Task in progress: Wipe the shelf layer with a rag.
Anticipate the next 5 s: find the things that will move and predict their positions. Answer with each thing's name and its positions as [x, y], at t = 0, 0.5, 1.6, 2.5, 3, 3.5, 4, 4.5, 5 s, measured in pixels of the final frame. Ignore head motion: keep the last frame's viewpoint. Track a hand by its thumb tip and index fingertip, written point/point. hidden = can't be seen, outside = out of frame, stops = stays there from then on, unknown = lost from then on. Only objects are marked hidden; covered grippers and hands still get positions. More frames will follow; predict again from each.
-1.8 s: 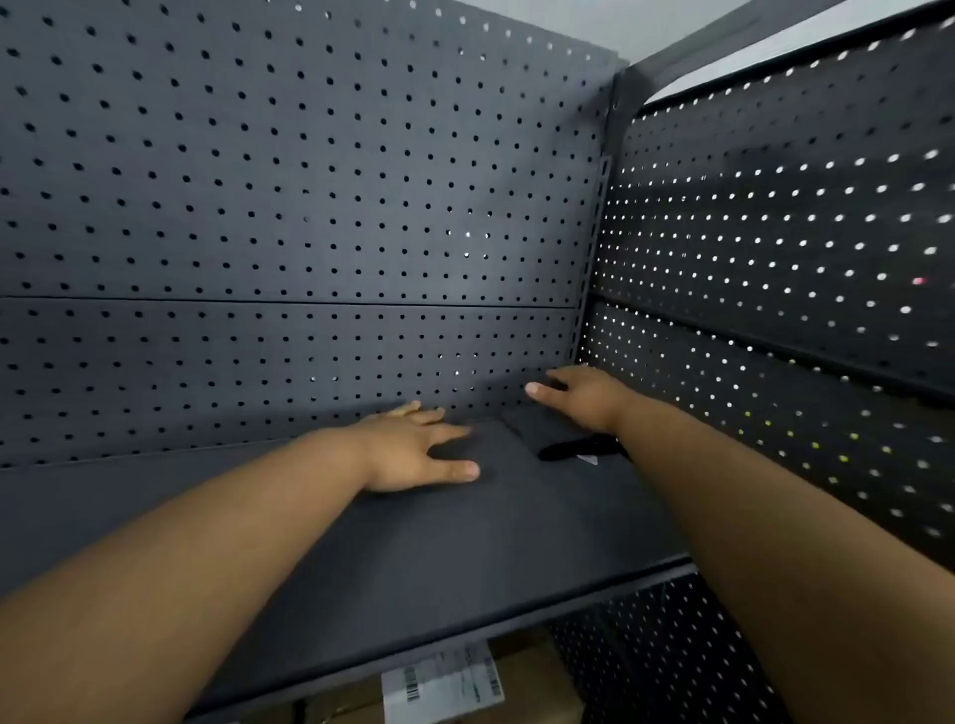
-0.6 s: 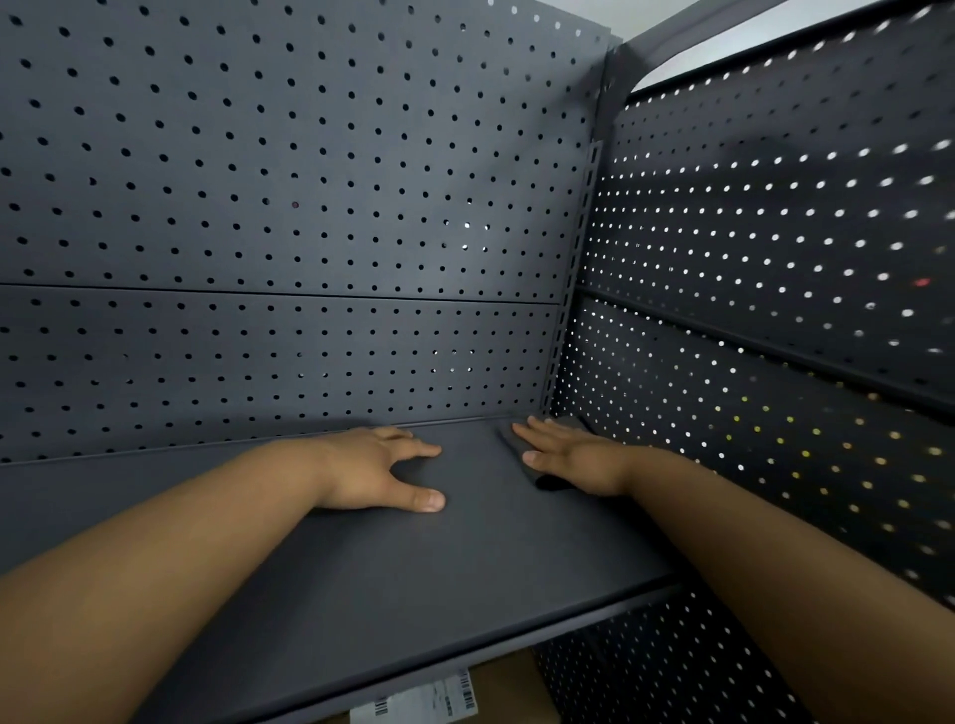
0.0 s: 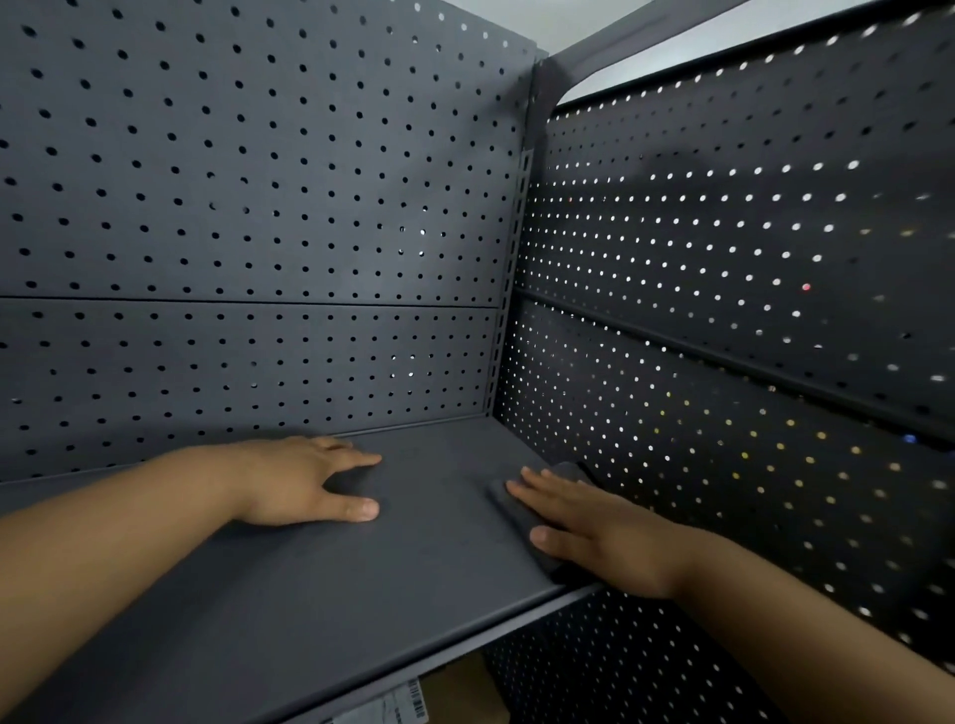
dark gray folded rag: [549, 518] [495, 452] [555, 513] [484, 444] [477, 437] [534, 505] [533, 510] [471, 438] [482, 452]
left hand: [378, 511]/[384, 454] [360, 518]/[360, 459] [361, 538]/[344, 479] [351, 527]/[338, 472] [334, 529]/[326, 480] stops
right hand: [533, 532]/[510, 478] [473, 456]/[467, 422] [526, 516]/[513, 466] [461, 444]/[467, 415] [456, 435]/[463, 408] [499, 508]/[490, 461] [500, 518]/[491, 467] [439, 441]/[448, 412] [447, 454]/[454, 424]

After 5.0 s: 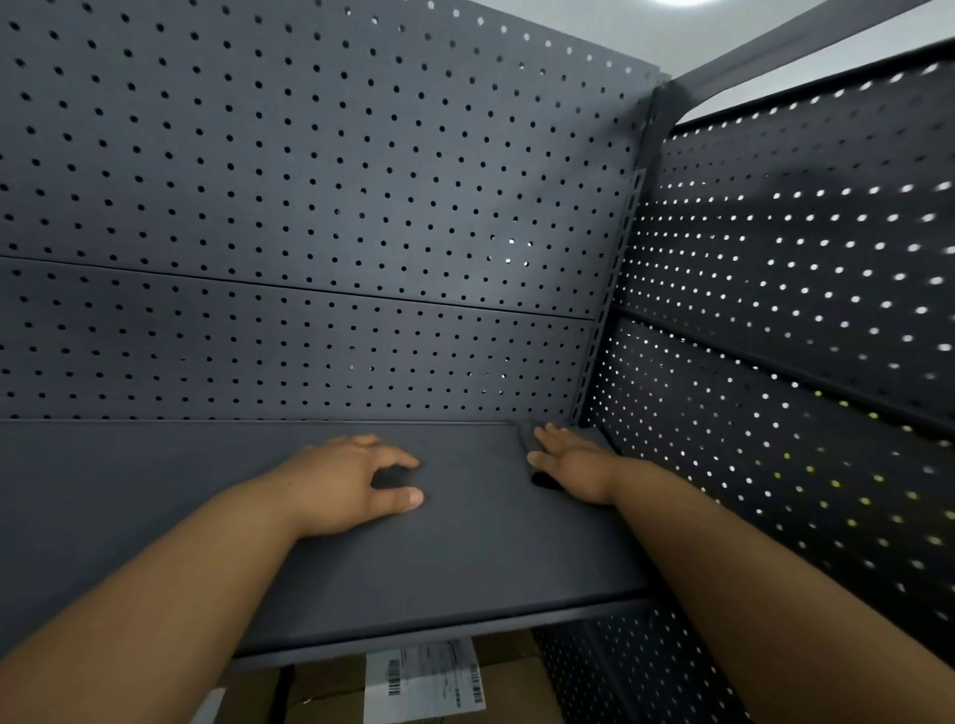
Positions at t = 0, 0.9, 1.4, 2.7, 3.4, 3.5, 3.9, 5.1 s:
dark gray folded rag: [563, 455] [592, 517] [545, 443] [593, 527] [527, 442] [527, 439] [535, 450] [537, 460]
left hand: [423, 494]/[421, 456] [420, 491]/[417, 454] [424, 492]/[420, 452] [420, 495]/[416, 456] [421, 494]/[420, 452] [421, 495]/[420, 454] [418, 495]/[420, 457] [327, 499]/[337, 458]
right hand: [528, 452]/[537, 426] [554, 513]/[553, 468] [510, 441]/[523, 417] [548, 527]/[549, 475] [495, 439]/[509, 415] [494, 437]/[508, 413] [499, 451]/[510, 425] [497, 458]/[508, 429]

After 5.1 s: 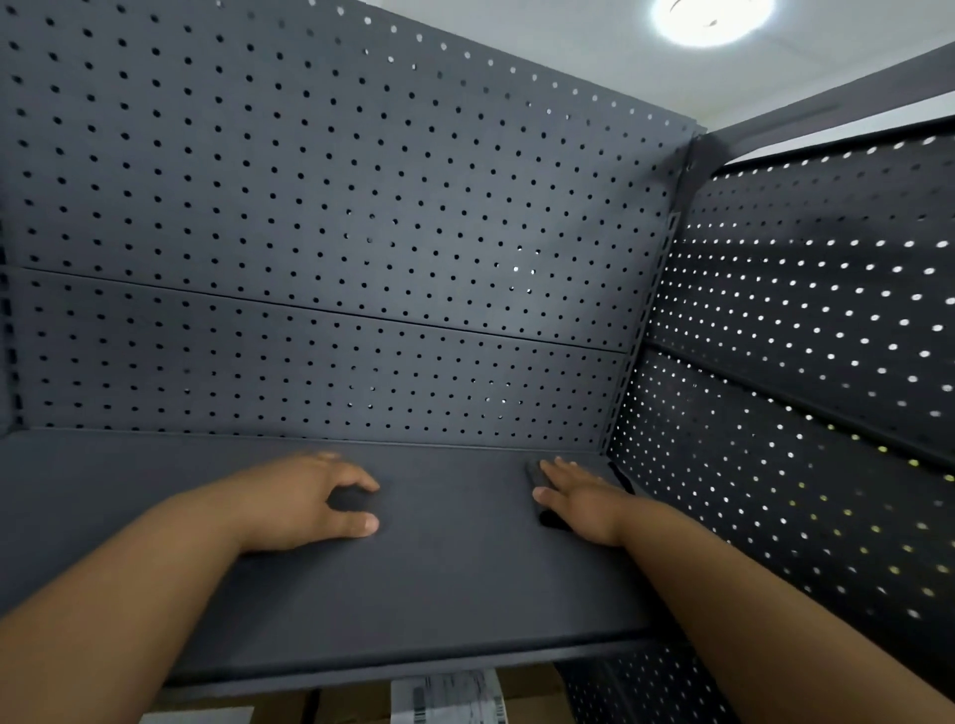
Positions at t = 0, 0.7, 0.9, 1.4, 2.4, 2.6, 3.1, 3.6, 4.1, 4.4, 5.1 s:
dark gray folded rag: [573, 491] [567, 487] [589, 517] [619, 563] [555, 469] [560, 483] [596, 557] [550, 492] [542, 480] [563, 529] [547, 500]
right hand: [535, 487]/[543, 458] [531, 486]/[541, 458] [547, 514]/[552, 478] [574, 558]/[573, 507] [519, 464]/[535, 440] [522, 480]/[531, 452] [564, 565]/[550, 508] [513, 489]/[518, 457] [502, 476]/[512, 449] [523, 531]/[520, 485] [508, 497]/[511, 462]

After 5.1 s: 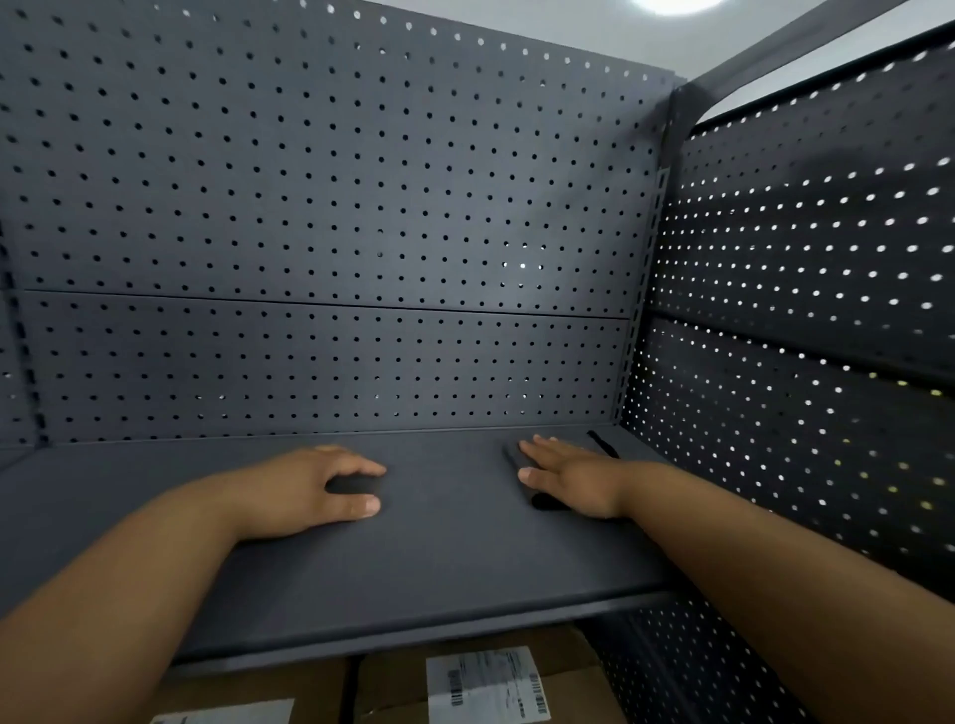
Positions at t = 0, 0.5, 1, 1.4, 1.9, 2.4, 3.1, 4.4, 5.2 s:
dark gray folded rag: [560, 470] [542, 444] [577, 514] [554, 493] [517, 442] [550, 498] [527, 470] [560, 536] [507, 447]
right hand: [520, 471]/[522, 438] [503, 443]/[514, 419] [541, 522]/[527, 473] [516, 500]/[510, 457] [479, 443]/[490, 419] [507, 504]/[502, 462] [485, 471]/[490, 437] [516, 546]/[507, 487] [463, 446]/[478, 421]

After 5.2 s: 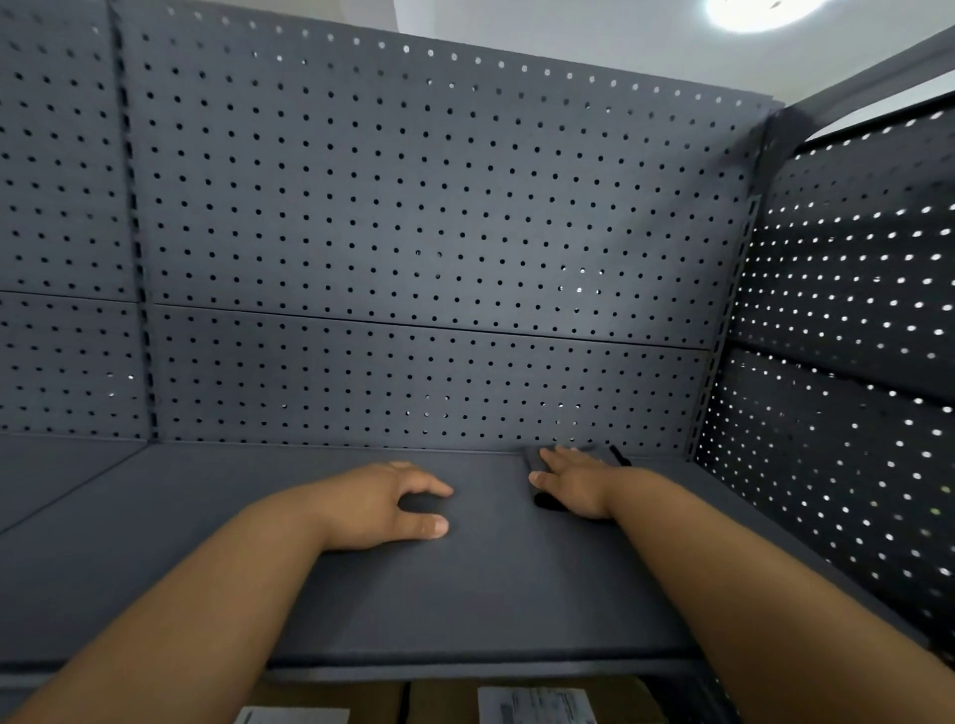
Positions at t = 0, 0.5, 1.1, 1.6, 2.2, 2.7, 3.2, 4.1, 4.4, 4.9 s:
dark gray folded rag: [573, 476] [580, 488] [633, 572] [582, 501] [570, 473] [600, 535] [612, 555] [560, 475] [572, 503] [612, 579]
left hand: [445, 525]/[455, 486] [444, 528]/[455, 490] [445, 528]/[455, 489] [445, 525]/[456, 487] [446, 527]/[455, 487] [445, 527]/[457, 490] [445, 527]/[454, 488] [446, 526]/[455, 486] [448, 530]/[454, 488] [399, 522]/[411, 479]
right hand: [529, 472]/[543, 447] [535, 487]/[545, 457] [588, 576]/[575, 514] [538, 499]/[544, 465] [525, 470]/[539, 446] [553, 536]/[552, 490] [564, 559]/[555, 502] [517, 472]/[529, 446] [524, 501]/[533, 467] [556, 575]/[559, 518]

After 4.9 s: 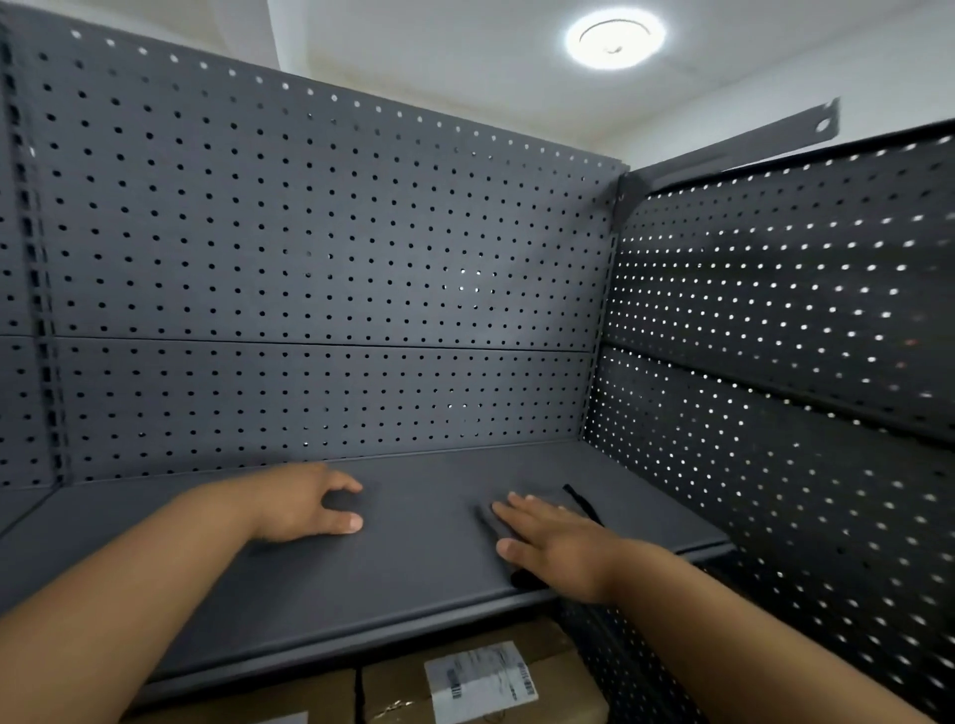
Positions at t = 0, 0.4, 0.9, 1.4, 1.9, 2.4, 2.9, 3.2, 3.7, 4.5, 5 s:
dark gray folded rag: [539, 534] [521, 513] [480, 464] [488, 481] [524, 542] [502, 501] [484, 464] [484, 468] [507, 527] [478, 471] [476, 475]
right hand: [499, 539]/[494, 496] [477, 517]/[476, 477] [438, 458]/[452, 440] [446, 480]/[456, 455] [477, 540]/[480, 497] [454, 499]/[465, 467] [439, 459]/[456, 440] [440, 465]/[456, 442] [460, 526]/[465, 487] [432, 470]/[444, 447] [431, 476]/[444, 451]

